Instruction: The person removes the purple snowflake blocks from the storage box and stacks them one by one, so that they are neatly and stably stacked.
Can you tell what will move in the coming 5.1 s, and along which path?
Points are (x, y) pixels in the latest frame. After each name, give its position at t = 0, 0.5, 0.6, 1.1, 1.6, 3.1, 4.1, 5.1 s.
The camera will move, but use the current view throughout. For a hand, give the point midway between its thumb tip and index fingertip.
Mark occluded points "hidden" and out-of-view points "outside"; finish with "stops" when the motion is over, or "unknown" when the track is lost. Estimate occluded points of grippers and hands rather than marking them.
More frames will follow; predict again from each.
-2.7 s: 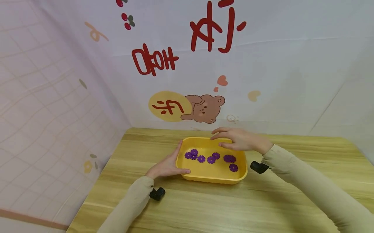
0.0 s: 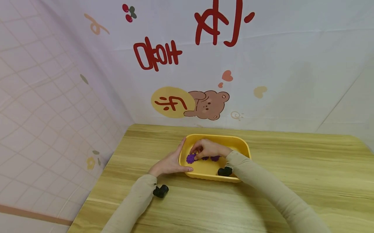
purple snowflake block: (191, 157) (190, 157) (191, 158) (194, 148) (207, 145) (252, 139) (263, 150) (265, 154)
right hand: (193, 158) (191, 159) (191, 159) (195, 150) (207, 147) (256, 141) (266, 152) (270, 153)

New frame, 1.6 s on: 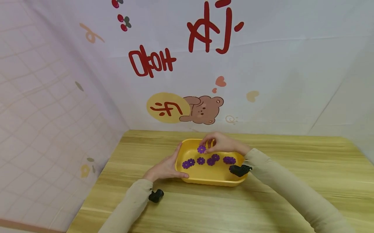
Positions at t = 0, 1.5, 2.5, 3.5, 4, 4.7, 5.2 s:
purple snowflake block: (202, 149) (246, 142) (257, 153) (259, 157) stops
right hand: (202, 151) (250, 144) (260, 155) (265, 156) (256, 148) (237, 137) (218, 137)

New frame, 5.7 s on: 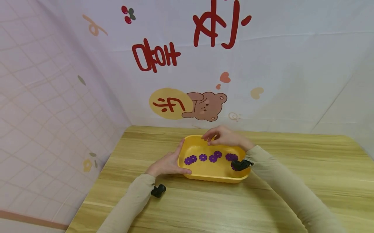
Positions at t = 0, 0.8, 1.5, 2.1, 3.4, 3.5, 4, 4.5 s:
purple snowflake block: (193, 159) (193, 159) (193, 158) (193, 157) (205, 150) (207, 149) (219, 149) (231, 147)
right hand: (206, 142) (194, 157) (192, 161) (193, 160) (204, 152) (207, 152) (218, 151) (231, 149)

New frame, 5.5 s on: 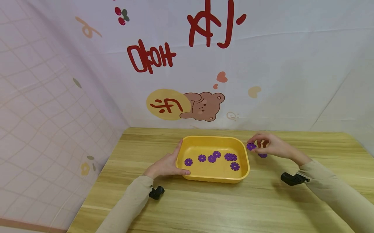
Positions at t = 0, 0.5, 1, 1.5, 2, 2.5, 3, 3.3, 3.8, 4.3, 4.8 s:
purple snowflake block: (251, 146) (259, 149) (262, 152) stops
right hand: (252, 148) (260, 151) (264, 153) (264, 154) (263, 155) (263, 155) (263, 148) (257, 143) (242, 144) (228, 153) (217, 160)

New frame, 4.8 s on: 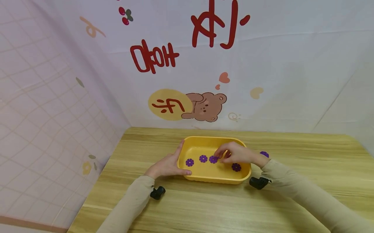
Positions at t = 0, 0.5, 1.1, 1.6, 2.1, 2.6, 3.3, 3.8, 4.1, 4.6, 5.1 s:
purple snowflake block: (213, 159) (213, 159) (212, 160) (212, 162) (210, 162) (214, 155) (212, 166) (212, 166) (211, 166) (211, 162) (223, 155)
right hand: (218, 160) (213, 161) (212, 162) (212, 164) (211, 164) (215, 156) (214, 163) (212, 167) (211, 169) (211, 165) (224, 158)

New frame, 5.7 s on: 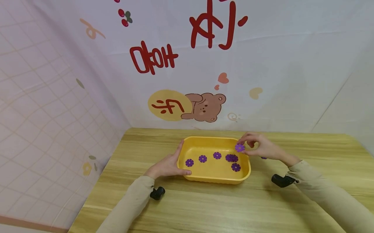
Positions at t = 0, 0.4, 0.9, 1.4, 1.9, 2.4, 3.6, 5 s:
purple snowflake block: (240, 148) (254, 143) (261, 148) (264, 152) (263, 154) stops
right hand: (242, 149) (256, 146) (263, 151) (266, 155) (265, 156) (265, 156) (264, 152) (237, 147)

